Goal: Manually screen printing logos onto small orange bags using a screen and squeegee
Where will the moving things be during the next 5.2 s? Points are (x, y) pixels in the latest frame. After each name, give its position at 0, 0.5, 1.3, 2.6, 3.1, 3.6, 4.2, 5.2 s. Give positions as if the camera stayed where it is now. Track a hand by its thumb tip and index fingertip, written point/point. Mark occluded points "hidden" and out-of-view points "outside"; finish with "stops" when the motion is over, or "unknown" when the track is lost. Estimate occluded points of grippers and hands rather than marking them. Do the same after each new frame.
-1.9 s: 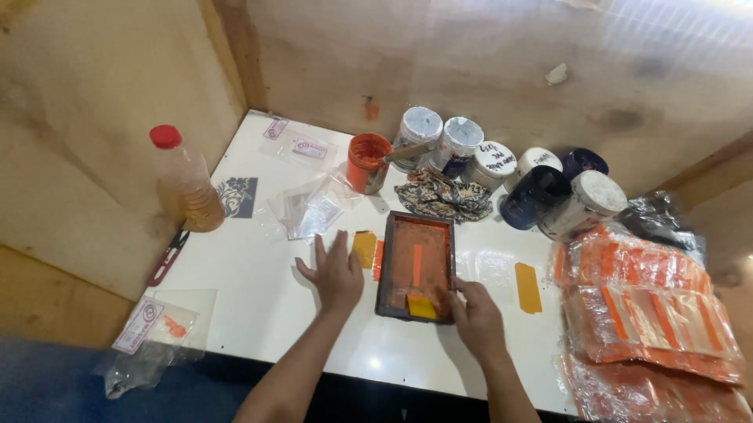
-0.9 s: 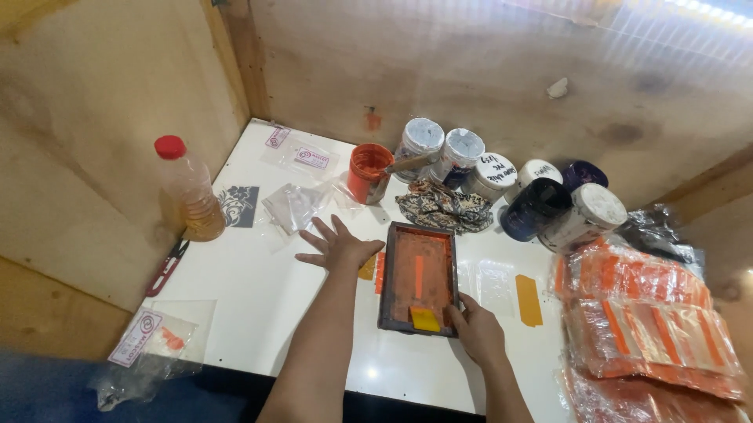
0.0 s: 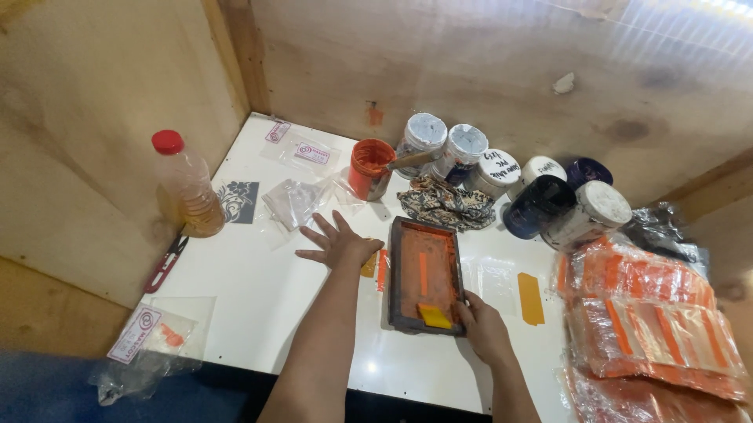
dark wooden screen printing frame: (426, 276) (483, 281) (457, 277) stops
left hand: (381, 246)/(332, 213) (375, 242)/(333, 212) (428, 340)/(418, 318) (427, 342)/(430, 319) (427, 342)/(429, 318) (427, 340)/(428, 319) (427, 342)/(430, 318) (446, 286)/(438, 264)
right hand: (459, 302)/(459, 293) (514, 313)/(510, 305) (492, 304)/(495, 296) (493, 310)/(498, 292) (492, 311)/(498, 293) (495, 313)/(498, 294) (494, 314)/(498, 294) (516, 323)/(512, 312)

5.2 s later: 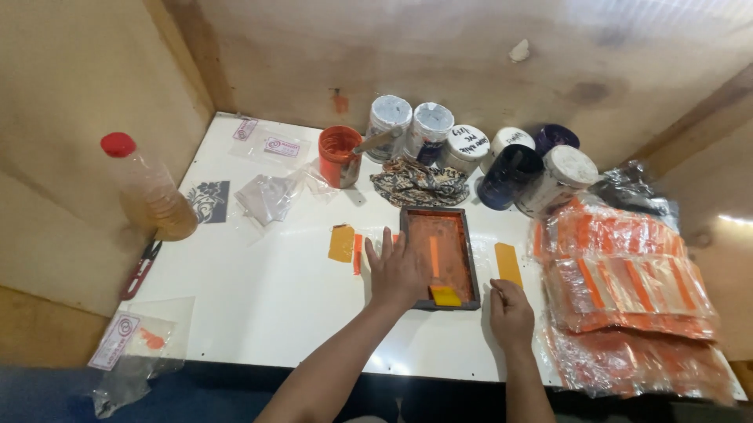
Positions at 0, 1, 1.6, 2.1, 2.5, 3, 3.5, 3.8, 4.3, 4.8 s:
small yellow squeegee: (445, 296) (440, 272) (432, 262) (438, 253) (443, 245) (437, 247) (439, 288) (435, 239) (436, 260) (432, 254)
left hand: (423, 263)/(415, 244) (415, 254)/(411, 236) stops
right hand: (496, 292)/(492, 282) (449, 269)/(442, 263) (441, 274)/(435, 268) (434, 292)/(436, 289) (448, 251)/(450, 242) (447, 253)/(450, 248) (451, 298)/(446, 298) (443, 243)/(440, 237) (446, 261)/(443, 259) (443, 258)/(436, 254)

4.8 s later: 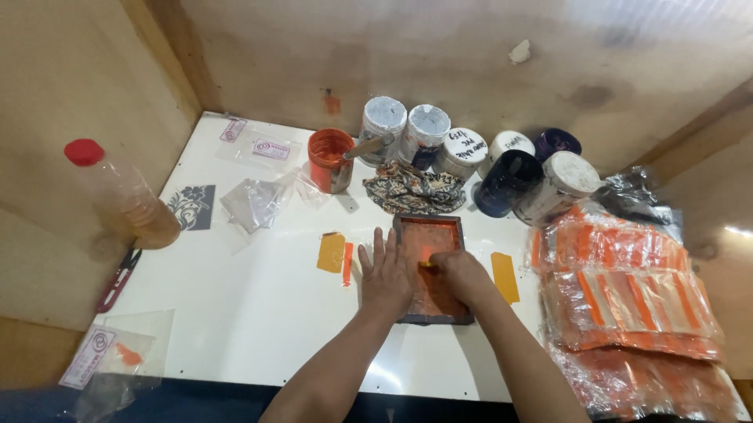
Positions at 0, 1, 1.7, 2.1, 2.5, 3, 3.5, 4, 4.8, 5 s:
small yellow squeegee: (426, 266) (427, 291) (431, 276) (441, 245) (417, 274) (427, 235) (425, 289) (436, 251) (421, 234) (419, 245)
right hand: (437, 270)/(430, 265) (426, 308)/(429, 293) (429, 285)/(428, 278) (443, 250)/(440, 244) (421, 288)/(420, 273) (434, 241)/(434, 234) (442, 296)/(433, 289) (446, 261)/(446, 249) (433, 237)/(430, 236) (435, 253)/(429, 248)

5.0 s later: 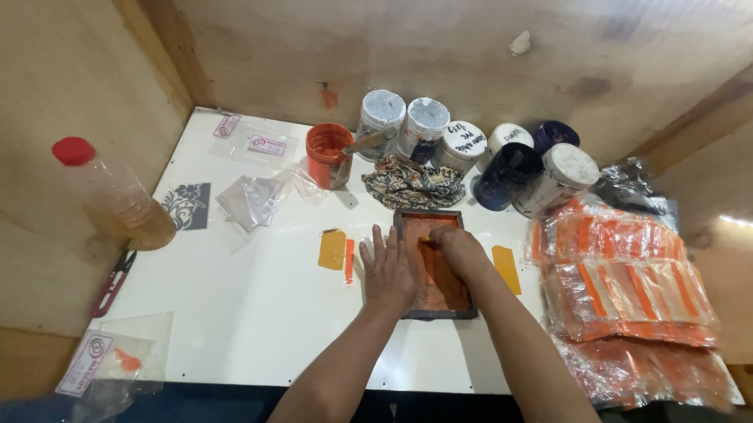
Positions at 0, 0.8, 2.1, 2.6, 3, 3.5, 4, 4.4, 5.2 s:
dark wooden screen printing frame: (433, 264) (433, 264) (441, 257) (476, 256) (457, 265) (427, 272) stops
small yellow squeegee: (427, 240) (437, 313) (430, 326) stops
clear plastic bag strip with orange stripes: (351, 261) (351, 261) (380, 288) (393, 287) (348, 296) (337, 289) stops
left hand: (404, 264)/(403, 241) (376, 279)/(377, 258) (373, 308)/(374, 283) (363, 307)/(364, 279) (326, 308)/(326, 282) (398, 339)/(390, 310) (391, 334)/(390, 312) (393, 333)/(392, 308) (389, 331)/(397, 310)
right hand: (437, 247)/(431, 242) (451, 324)/(445, 297) (475, 289)/(473, 287) (508, 295)/(506, 289) (493, 301)/(489, 296) (465, 301)/(463, 298) stops

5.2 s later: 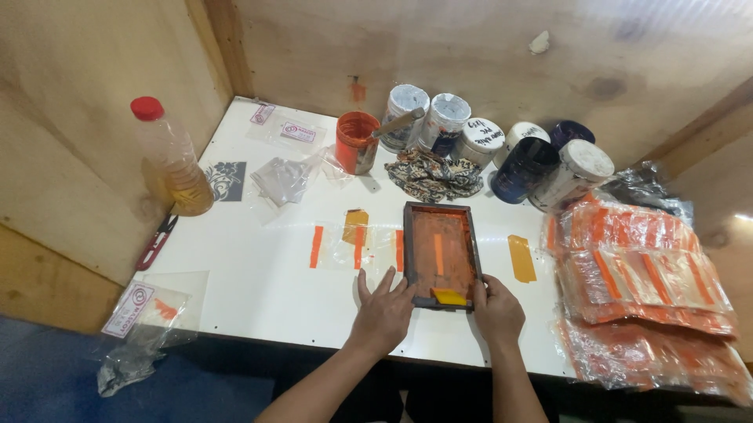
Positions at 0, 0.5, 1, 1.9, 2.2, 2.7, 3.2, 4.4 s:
small yellow squeegee: (449, 297) (449, 297) (449, 297) (441, 291) (452, 293) (464, 264) (443, 269) (442, 249)
left hand: (408, 305)/(416, 287) (411, 306)/(416, 288) (413, 275)/(410, 259) (415, 249)/(420, 224) stops
right hand: (478, 282)/(480, 279) (479, 281)/(477, 284) (460, 294)/(468, 280) (446, 300)/(437, 288) (466, 301)/(458, 301) (470, 268)/(468, 265) (445, 289)/(445, 280) (452, 257)/(446, 251)

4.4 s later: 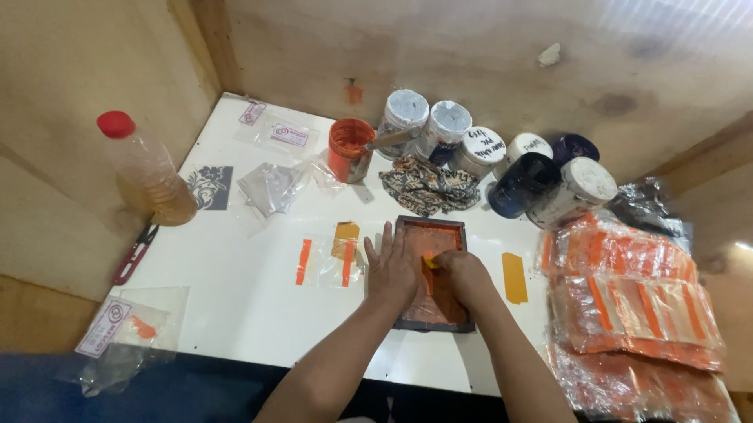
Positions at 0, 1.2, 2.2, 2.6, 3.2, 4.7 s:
small yellow squeegee: (432, 263) (443, 307) (422, 309) (448, 310) (444, 263) (425, 255)
right hand: (441, 270)/(436, 263) (449, 319)/(441, 311) (424, 319)/(415, 309) (449, 314)/(444, 314) (449, 271)/(445, 264) (430, 262)/(429, 257)

